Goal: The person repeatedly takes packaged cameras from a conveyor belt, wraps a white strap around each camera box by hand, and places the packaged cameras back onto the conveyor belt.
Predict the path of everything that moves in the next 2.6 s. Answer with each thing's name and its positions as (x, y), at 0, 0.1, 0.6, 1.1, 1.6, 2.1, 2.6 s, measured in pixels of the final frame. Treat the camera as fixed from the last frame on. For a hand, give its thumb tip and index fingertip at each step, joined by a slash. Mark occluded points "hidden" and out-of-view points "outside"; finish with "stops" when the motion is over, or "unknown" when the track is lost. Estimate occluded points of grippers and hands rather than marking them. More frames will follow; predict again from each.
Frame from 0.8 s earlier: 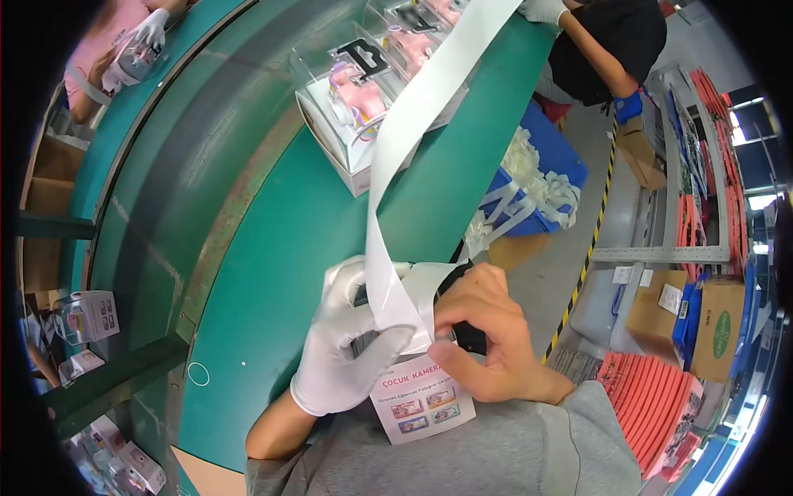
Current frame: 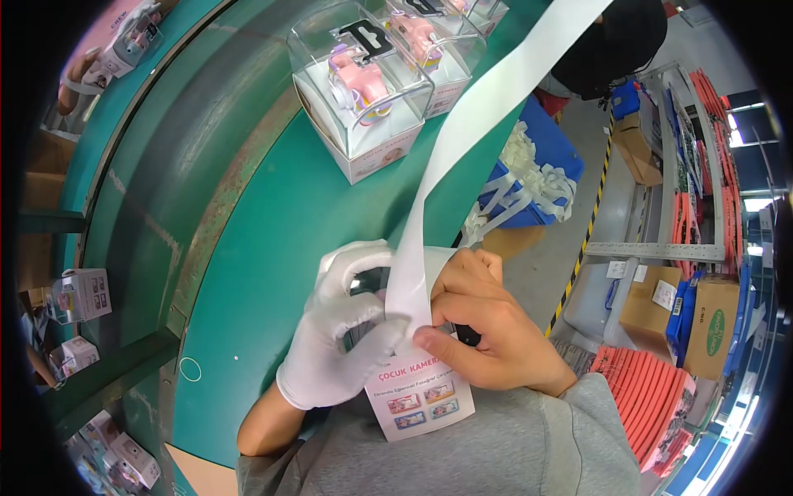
toy camera box with clear lid: (409, 360) (410, 361) (405, 375) (400, 387) (384, 398) (311, 387) (267, 306)
long white strip: (456, 136) (463, 136) (457, 141) (466, 155) (522, 185) (479, 182) (537, 77)
left hand: (405, 337)/(408, 317) (406, 338)/(410, 319) (409, 375)/(406, 303) (405, 387)/(402, 318) (372, 381)/(357, 325) (321, 373)/(361, 434) (328, 353)/(246, 340)
right hand: (423, 342)/(437, 339) (426, 345)/(437, 342) (417, 369)/(431, 366) (413, 382)/(417, 382) (446, 349)/(438, 325) (398, 409)/(375, 405) (486, 273)/(479, 257)

